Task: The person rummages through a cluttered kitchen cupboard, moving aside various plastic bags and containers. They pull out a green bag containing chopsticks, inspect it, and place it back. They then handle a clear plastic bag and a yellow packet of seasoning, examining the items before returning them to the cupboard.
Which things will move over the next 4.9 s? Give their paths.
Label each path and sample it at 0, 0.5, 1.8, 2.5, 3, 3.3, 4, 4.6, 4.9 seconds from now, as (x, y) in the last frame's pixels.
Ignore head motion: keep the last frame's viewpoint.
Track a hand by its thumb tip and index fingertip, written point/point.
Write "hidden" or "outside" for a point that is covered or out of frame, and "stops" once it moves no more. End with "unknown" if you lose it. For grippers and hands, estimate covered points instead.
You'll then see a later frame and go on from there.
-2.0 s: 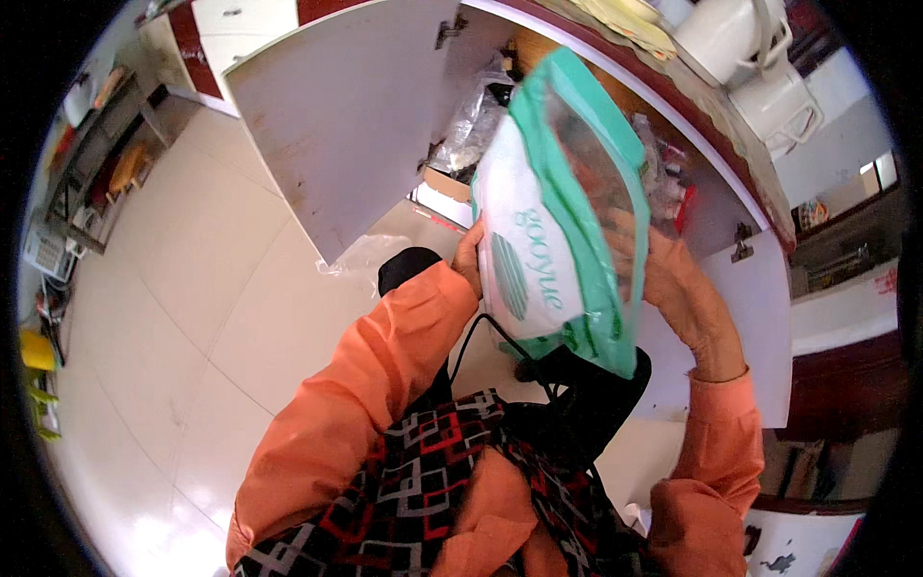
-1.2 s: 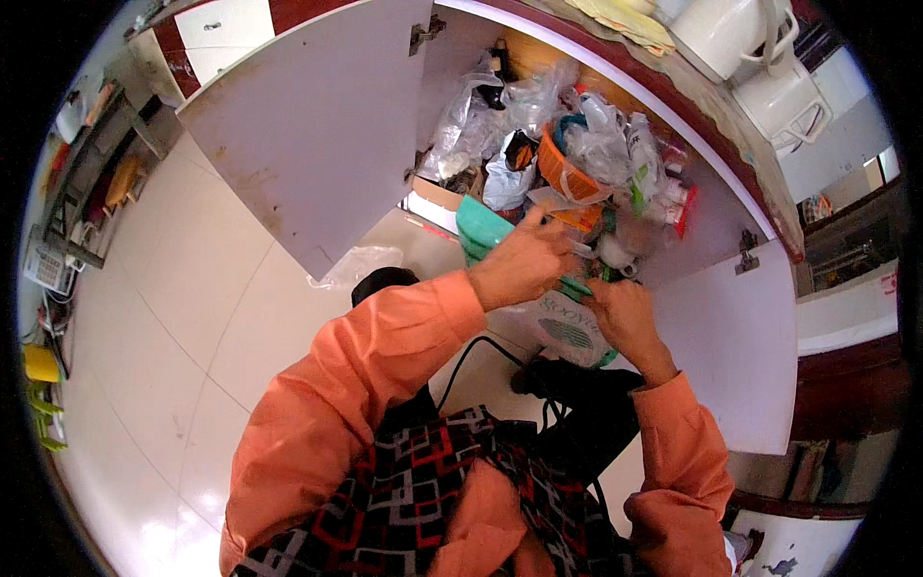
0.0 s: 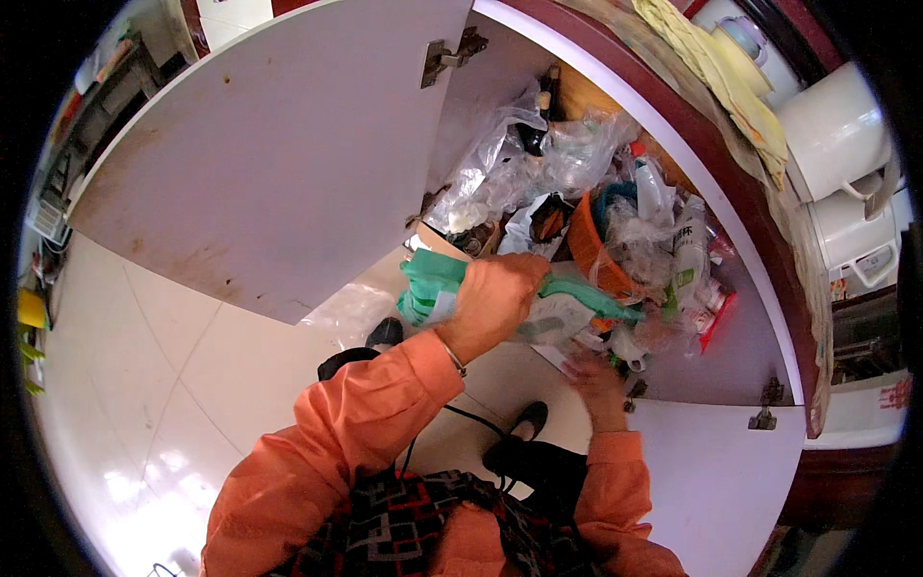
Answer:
green and white plastic package: (541, 306) (558, 304) (568, 284) (680, 221) (693, 234) stops
crumpled clear plastic bag: (584, 150) (584, 150) (584, 150) (584, 150) (584, 150) (590, 149) (603, 251) (560, 325) (537, 403)
left hand: (538, 285)/(542, 274) (565, 288)/(568, 285) (554, 263)/(554, 260) (596, 285)/(590, 268) (579, 315)/(566, 300) (588, 318)/(574, 302) (559, 271)/(568, 255) (492, 296)/(493, 289) (477, 412)/(475, 406)
right hand: (585, 357)/(577, 348) (550, 332)/(534, 308) (579, 330)/(574, 297) (697, 236)/(694, 229) (626, 177)/(641, 155) (583, 168)/(595, 162) (636, 303)/(627, 290) (628, 355)/(622, 333) (589, 371)/(580, 360)

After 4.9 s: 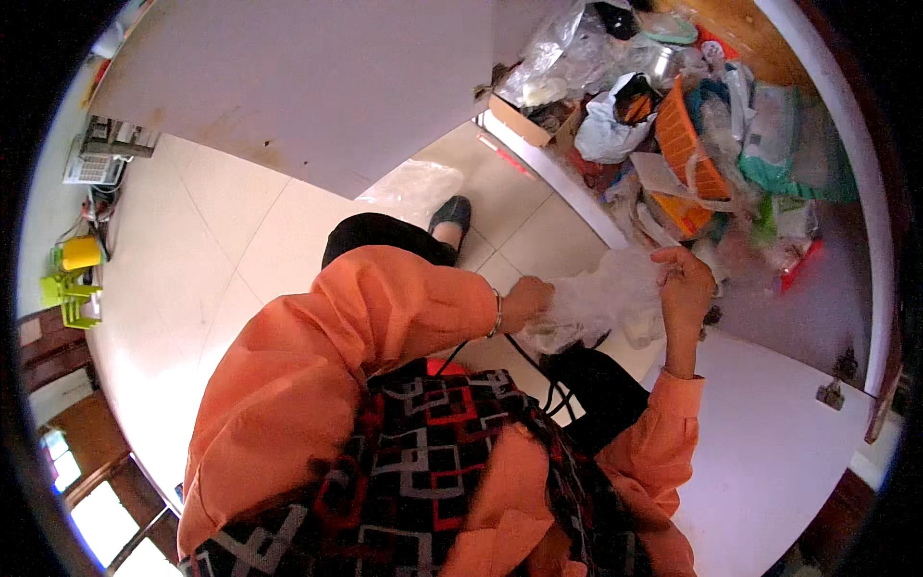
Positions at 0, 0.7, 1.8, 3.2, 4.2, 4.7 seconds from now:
crumpled clear plastic bag: (606, 299) (508, 241) stops
translucent plastic bag with handles: (555, 46) (555, 46) (560, 36) (610, 10) (653, 224) (640, 238)
left hand: (540, 304)/(539, 298) (532, 128)/(519, 102) (522, 118)/(519, 88) (561, 15)/(570, 15) (570, 91)/(551, 63) (581, 24)/(587, 20)
right hand: (667, 275)/(660, 259) (615, 301)/(623, 279) (610, 311)/(620, 285) (624, 269)/(647, 235) (706, 251)/(705, 252) (689, 253)/(697, 248)

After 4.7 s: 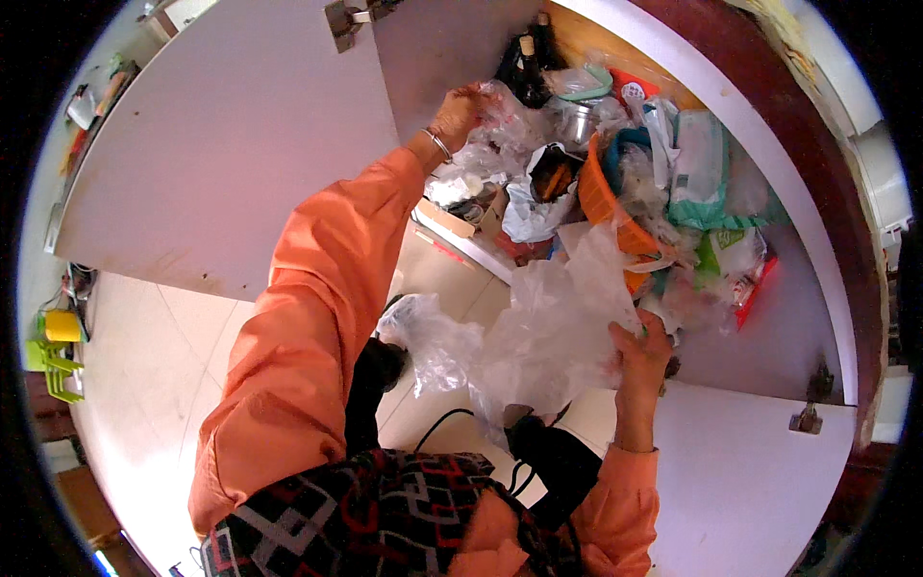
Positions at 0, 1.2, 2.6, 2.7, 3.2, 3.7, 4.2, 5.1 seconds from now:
translucent plastic bag with handles: (555, 329) (543, 345) (520, 379) (534, 381) (550, 396) (578, 391) (583, 390) (558, 389)
thin yellowish translucent plastic bag: (490, 137) (469, 144) (530, 319) (542, 320) (456, 317) (370, 293) (383, 275) (383, 275)
small clear packet with white contents: (453, 188) (453, 188) (453, 188) (453, 188) (453, 188) (453, 188) (474, 302) (474, 187)
left hand: (491, 102)/(497, 96) (453, 134)/(455, 118) (472, 236)/(498, 231) (479, 242)/(503, 240) (345, 234)/(339, 240) (333, 324)/(325, 316) (460, 319)/(468, 307) (458, 190)/(472, 160)
right hand: (620, 326)/(630, 317) (600, 334)/(602, 325) (561, 329)/(575, 291) (560, 328)/(579, 290) (591, 327)/(597, 319) (614, 332)/(617, 331) (622, 339)/(626, 344) (588, 340)/(593, 339)

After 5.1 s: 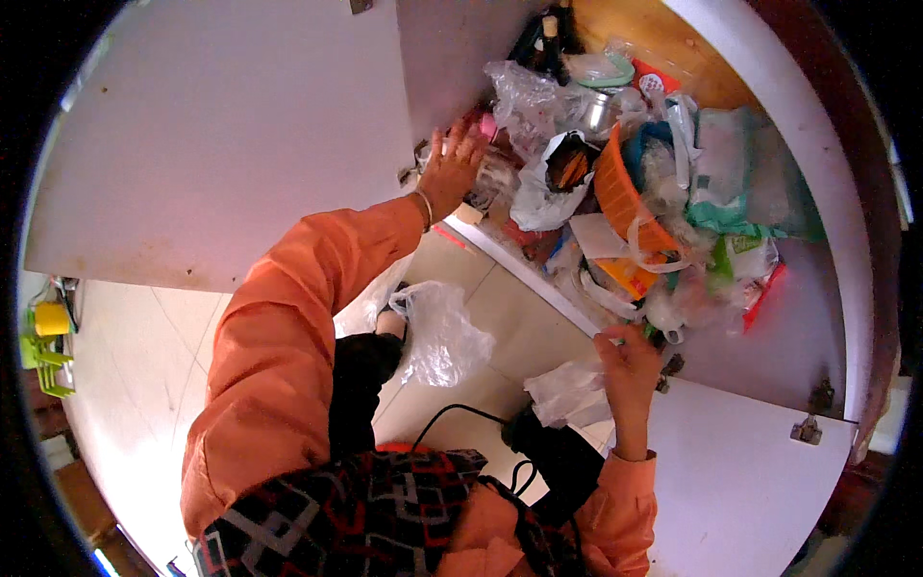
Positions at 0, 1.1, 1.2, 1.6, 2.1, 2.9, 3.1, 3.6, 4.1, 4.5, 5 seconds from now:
translucent plastic bag with handles: (571, 392) (561, 388) (559, 387) (561, 398) (562, 382) (553, 383) (549, 382) (572, 375) (588, 296) (596, 306) (586, 297)
crinkled transparent plastic bag: (526, 104) (541, 109) (504, 166) (364, 289) (373, 284) (389, 274) (389, 274) (389, 274) hidden hidden hidden
clear plastic bag with green print: (570, 113) (570, 113) (570, 113) (570, 113) (566, 112) (568, 82) (615, 189) (562, 264) (372, 286) (358, 299) (358, 299)
small clear packet with white contents: (483, 173) (453, 160) stops
left hand: (464, 174)/(481, 144) (510, 69)/(525, 74) (486, 148)/(494, 129) (382, 258)/(398, 236) (557, 130)/(545, 126) (472, 37)/(507, 22) (526, 94)/(563, 79) (451, 204)/(461, 171) (354, 240)/(358, 227) (518, 299)/(535, 262) (531, 242)/(539, 262)
right hand: (600, 341)/(606, 340) (590, 333)/(613, 308) (592, 339)/(608, 318) (592, 347)/(605, 340) (589, 346)/(601, 338) (588, 325)/(612, 296) (615, 317)/(617, 275) (638, 326)/(634, 317) (671, 309)/(650, 290) (692, 310)/(667, 281) (652, 310)/(648, 307)

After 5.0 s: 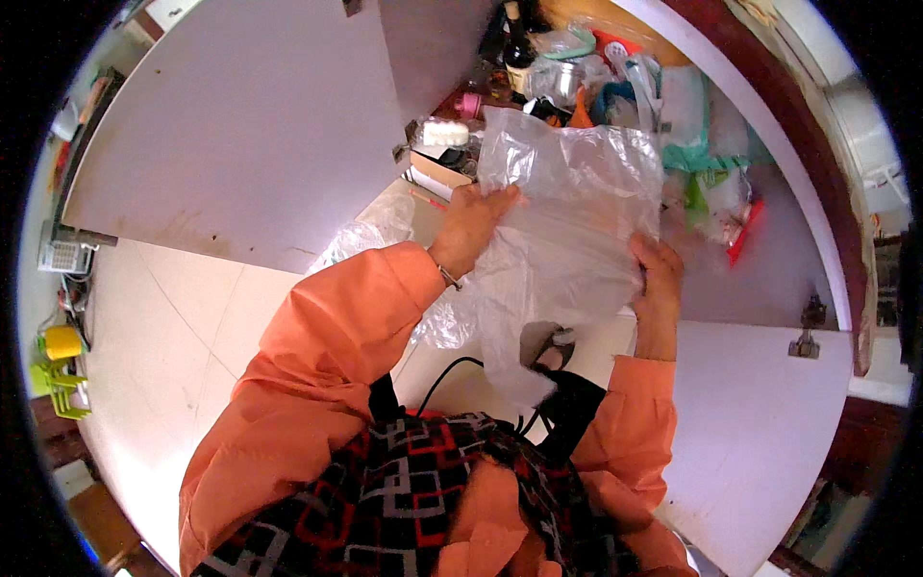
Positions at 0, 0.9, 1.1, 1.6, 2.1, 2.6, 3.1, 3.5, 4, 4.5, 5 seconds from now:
translucent plastic bag with handles: (567, 231) (576, 245) (586, 241) (560, 257) (578, 258) (575, 249) (571, 231) (567, 253) (562, 269) (588, 203) (571, 177)
left hand: (511, 185)/(521, 203) (520, 187)/(515, 161) (534, 226)/(544, 193) (549, 243)/(553, 235) (574, 242)/(580, 259) (577, 263)/(550, 190) (578, 230)/(575, 204) (575, 245)/(578, 231) (581, 265)/(581, 230) (578, 214)/(583, 228) (556, 196)/(568, 184)
right hand: (631, 240)/(628, 239) (653, 240)/(661, 235) (657, 241)/(674, 225) (555, 268)/(565, 238) (611, 241)/(604, 221) (609, 233)/(593, 214) (633, 231)/(601, 205) (591, 237)/(609, 195) (589, 256)/(595, 208) (601, 233)/(612, 217) (580, 224)/(603, 216)

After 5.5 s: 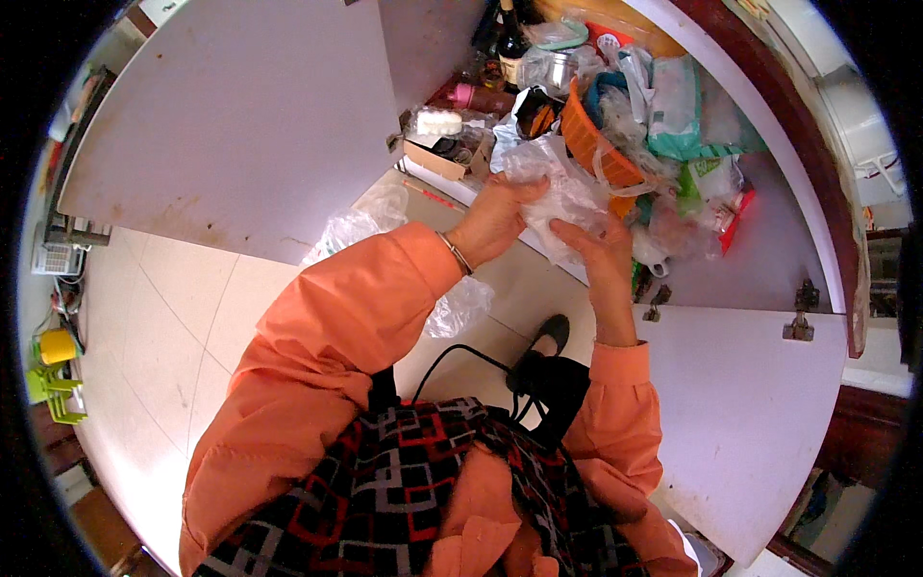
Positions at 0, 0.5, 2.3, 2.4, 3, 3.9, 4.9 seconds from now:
translucent plastic bag with handles: (557, 195) (547, 202) (535, 190) (526, 190) hidden hidden hidden
left hand: (545, 179)/(554, 169) (550, 195)/(560, 181) (520, 165)/(522, 161) (521, 178)/(519, 169) (507, 152)/(509, 162) (529, 234)/(533, 218) (384, 285)/(349, 239)
right hand: (563, 222)/(575, 196) (560, 229)/(574, 189) (534, 223)/(532, 206) (525, 214)/(522, 200) unknown

